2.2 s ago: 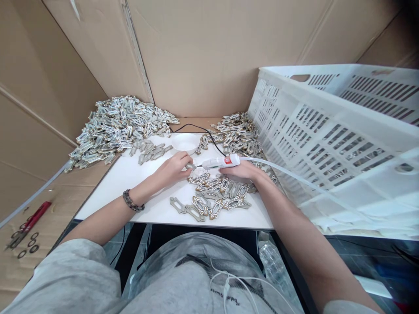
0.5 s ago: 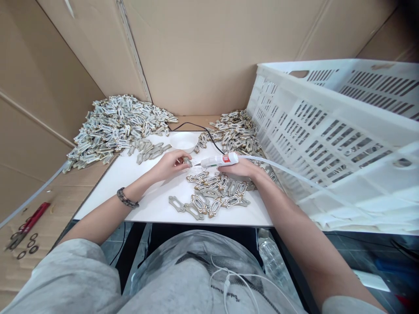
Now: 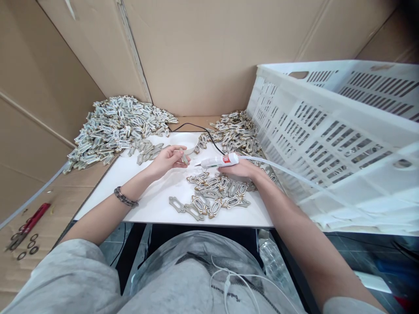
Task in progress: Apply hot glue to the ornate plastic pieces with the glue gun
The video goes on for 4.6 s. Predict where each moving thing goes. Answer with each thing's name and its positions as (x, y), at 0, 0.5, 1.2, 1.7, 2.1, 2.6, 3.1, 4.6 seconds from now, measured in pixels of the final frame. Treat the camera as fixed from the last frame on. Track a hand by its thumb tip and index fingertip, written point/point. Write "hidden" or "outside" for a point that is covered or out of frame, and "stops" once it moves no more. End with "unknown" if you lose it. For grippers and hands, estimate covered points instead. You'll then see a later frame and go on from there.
left hand: (187, 149)/(186, 150) (185, 153)/(182, 153) (184, 153)/(183, 151) (187, 162)/(184, 149) (185, 156)/(183, 151) (186, 164)/(189, 160) (189, 166)/(194, 161) (189, 166)/(194, 161)

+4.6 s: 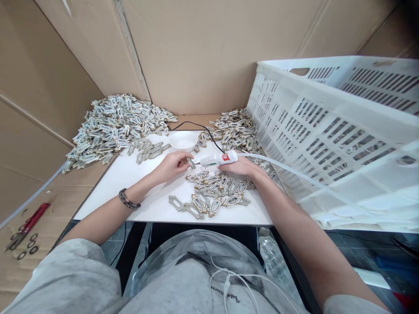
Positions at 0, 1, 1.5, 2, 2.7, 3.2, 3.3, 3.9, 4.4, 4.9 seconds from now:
ornate plastic piece: (190, 162) (190, 163) (190, 161) (190, 161) (186, 157) (150, 140) (150, 143) hidden hidden hidden
ornate plastic piece: (194, 178) (194, 178) (194, 178) (194, 178) (194, 178) (194, 178) (194, 178) (194, 178) (192, 177) (185, 173)
left hand: (189, 165)/(193, 160) (189, 164)/(193, 159) (189, 164)/(193, 159) (189, 164)/(193, 160) (186, 161)/(189, 156) (152, 142)/(152, 140) (150, 145)/(149, 143) (159, 141)/(157, 140) (190, 179)/(191, 178) (179, 164)/(178, 165)

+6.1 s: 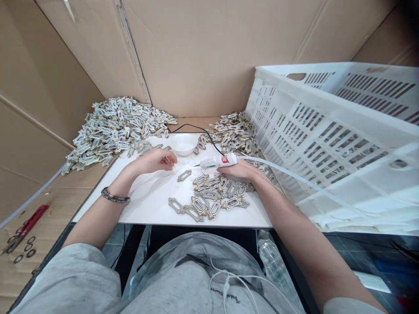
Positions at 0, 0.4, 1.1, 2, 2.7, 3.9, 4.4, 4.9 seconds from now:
ornate plastic piece: (185, 175) (185, 175) (186, 174) (185, 167) (187, 169) (188, 166) stops
left hand: (173, 169)/(174, 165) (187, 171)/(181, 169) (189, 175)/(184, 176) (184, 169)/(186, 166) (191, 168)/(188, 169) (192, 168)/(189, 165) (193, 170)/(192, 163) (193, 168)/(192, 162)

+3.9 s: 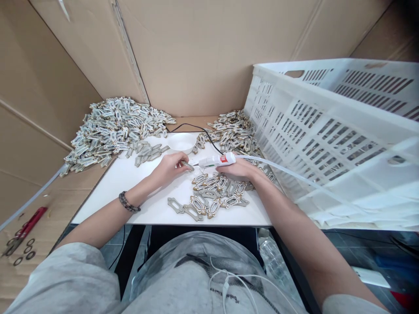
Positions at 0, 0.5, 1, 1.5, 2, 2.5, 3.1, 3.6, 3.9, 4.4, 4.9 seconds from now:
ornate plastic piece: (187, 166) (188, 166) (189, 164) (188, 163) (189, 164) (189, 164) (188, 163) (187, 159) (185, 155) (184, 156) (186, 160)
left hand: (191, 168)/(187, 164) (192, 170)/(191, 163) (192, 167)/(190, 161) (192, 166)/(190, 161) (192, 166)/(190, 161) (191, 166)/(190, 161) (190, 165)/(189, 160) (189, 161)/(187, 155) (187, 160)/(184, 154) (185, 158)/(185, 152) (185, 161)/(187, 155)

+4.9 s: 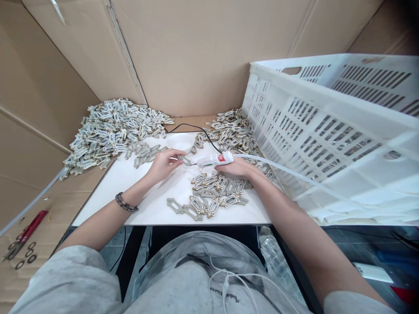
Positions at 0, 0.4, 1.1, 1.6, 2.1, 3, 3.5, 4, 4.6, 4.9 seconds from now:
ornate plastic piece: (185, 160) (184, 161) (185, 173) (186, 169) (187, 166) (187, 165) (187, 165) (186, 165) (152, 141) (148, 149)
left hand: (184, 161)/(186, 155) (184, 160)/(186, 155) (187, 172)/(183, 166) (184, 172)/(184, 169) (188, 168)/(190, 165) (187, 168)/(190, 165) (188, 168)/(190, 165) (188, 167)/(190, 165) (155, 143)/(155, 141) (152, 149)/(148, 149)

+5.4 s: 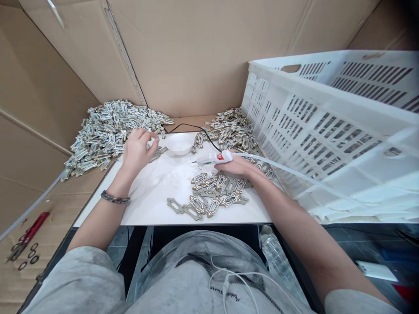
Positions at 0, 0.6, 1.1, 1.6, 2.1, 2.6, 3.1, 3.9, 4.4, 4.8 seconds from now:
white hot glue gun: (214, 158) (215, 158) (215, 158) (218, 152) (223, 150) (221, 153) (223, 148) stops
left hand: (158, 140)/(158, 139) (139, 133)/(144, 131) (152, 136)/(154, 135) (197, 186)/(197, 184) (196, 175)/(201, 150) (201, 190)/(214, 167) (195, 183)/(200, 179) (172, 163)/(170, 160) (175, 170)/(174, 166) (169, 174)/(170, 171)
right hand: (218, 167)/(223, 167) (218, 167)/(222, 167) (218, 167)/(223, 166) (215, 162)/(222, 162) (214, 158)/(214, 154) (211, 162)/(213, 157) (216, 157)/(217, 153) stops

